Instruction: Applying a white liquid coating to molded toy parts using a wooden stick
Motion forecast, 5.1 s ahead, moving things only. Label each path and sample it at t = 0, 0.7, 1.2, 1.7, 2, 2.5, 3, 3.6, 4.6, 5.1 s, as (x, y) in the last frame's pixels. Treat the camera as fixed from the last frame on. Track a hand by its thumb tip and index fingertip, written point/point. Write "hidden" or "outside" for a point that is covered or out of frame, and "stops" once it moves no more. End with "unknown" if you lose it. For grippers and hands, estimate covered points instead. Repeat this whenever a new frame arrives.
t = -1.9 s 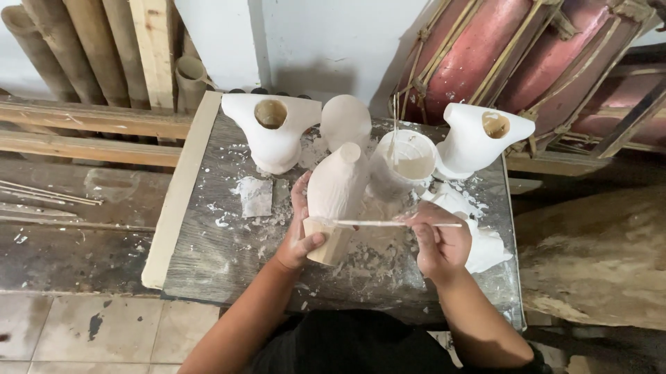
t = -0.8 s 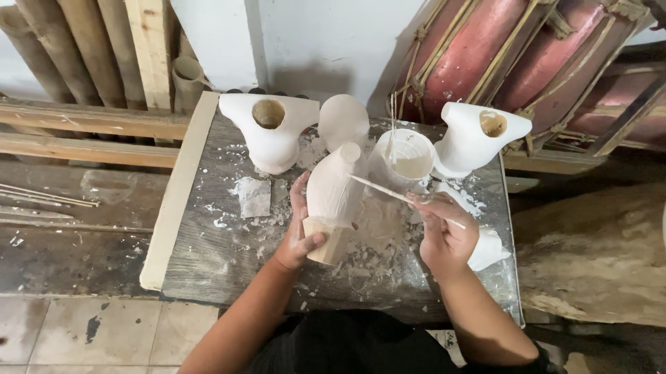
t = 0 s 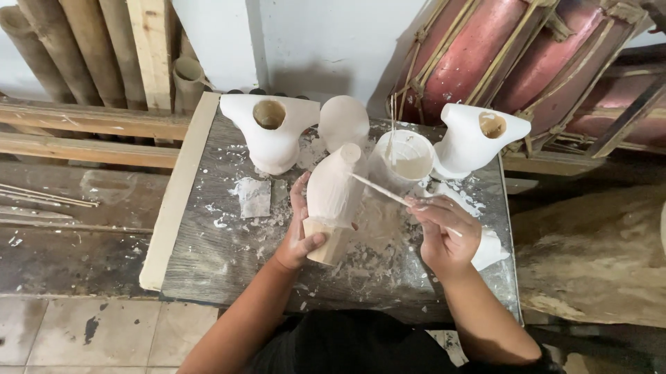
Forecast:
thin wooden coating stick: (406, 204) (396, 205) (401, 199) (401, 201) (399, 203) (404, 203) (408, 213) (404, 212) (405, 212) (397, 223)
right hand: (419, 210)/(410, 210) (406, 209)/(399, 211) (410, 205)/(403, 206) (410, 207)/(401, 208) (407, 209)/(401, 212) (415, 212)/(410, 214) (422, 220)/(412, 219) (422, 220)/(412, 219) (418, 218)/(410, 218) (412, 223)/(403, 224)

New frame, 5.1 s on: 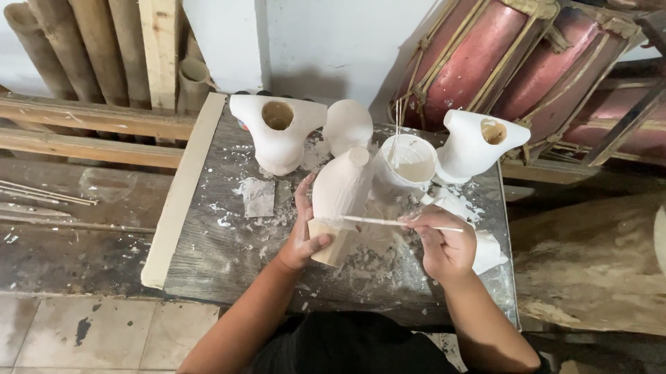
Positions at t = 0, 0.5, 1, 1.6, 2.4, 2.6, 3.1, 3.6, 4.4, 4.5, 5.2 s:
white-coated wooden puppet torso: (339, 206) (338, 205) (338, 205) (336, 202) (337, 204) (336, 205) (334, 204) (334, 202) (378, 215) (378, 215) (366, 203)
thin wooden coating stick: (401, 223) (404, 214) (411, 204) (417, 198) (403, 217) (414, 194) (449, 196) (446, 177) (446, 152) (447, 149) (442, 154)
left hand: (331, 245)/(314, 175) (334, 249)/(317, 176) (332, 250)/(313, 173) (331, 245)/(314, 174) (333, 246)/(316, 174) (333, 251)/(315, 175) (312, 239)/(319, 185) (297, 231)/(341, 208) (381, 300)/(325, 196) (391, 302)/(326, 210) (360, 244)/(326, 220)
right hand: (415, 224)/(406, 225) (414, 219)/(408, 222) (424, 207)/(416, 212) (434, 207)/(422, 208) (418, 216)/(409, 216) (432, 203)/(423, 203) (479, 210)/(469, 202) (452, 211)/(456, 191) (460, 179)/(451, 156) (460, 174)/(452, 151) (446, 190)/(444, 170)

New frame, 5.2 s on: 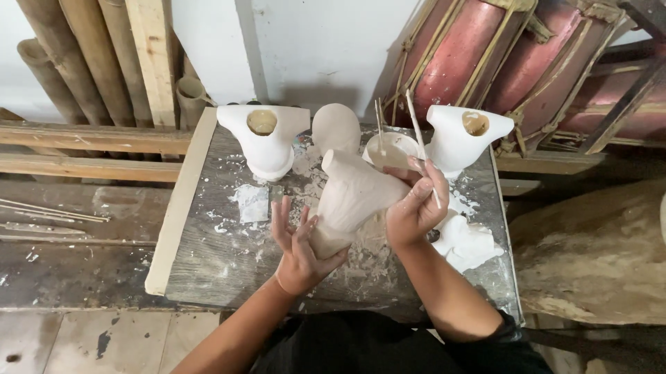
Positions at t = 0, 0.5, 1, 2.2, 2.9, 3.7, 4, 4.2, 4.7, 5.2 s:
thin wooden coating stick: (423, 149) (437, 155) (419, 150) (402, 147) (413, 159) (428, 174) (420, 167) (422, 170) (445, 155) (427, 177)
left hand: (350, 242)/(314, 219) (357, 241)/(311, 215) (356, 238)/(308, 205) (352, 247)/(319, 207) stops
right hand: (429, 184)/(426, 164) (440, 197)/(444, 178) (424, 184)/(422, 167) (398, 150)/(399, 151) (418, 170)/(416, 136) (418, 171)/(420, 162) (418, 166)/(421, 163) (411, 165)/(412, 164) (516, 154)/(495, 157) (482, 169)/(464, 159)

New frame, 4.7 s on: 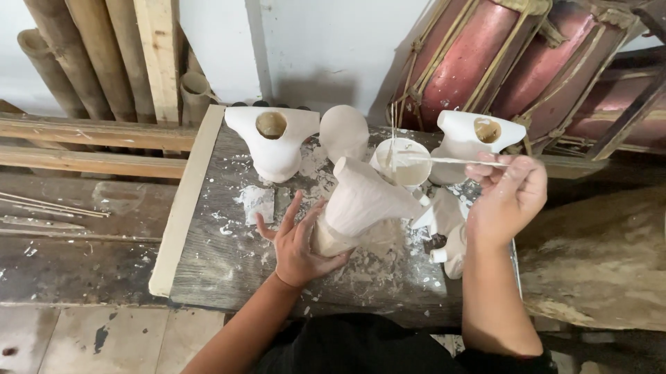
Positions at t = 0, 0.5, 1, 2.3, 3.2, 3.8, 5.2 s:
thin wooden coating stick: (456, 161) (437, 182) (413, 178) (418, 188) (418, 192) (426, 202) (402, 244)
right hand: (529, 163)/(507, 164) (492, 176)/(474, 165) (456, 167)/(455, 151) (450, 171)/(452, 163) (451, 174)/(453, 173) (461, 190)/(463, 192) (402, 248)/(394, 246)

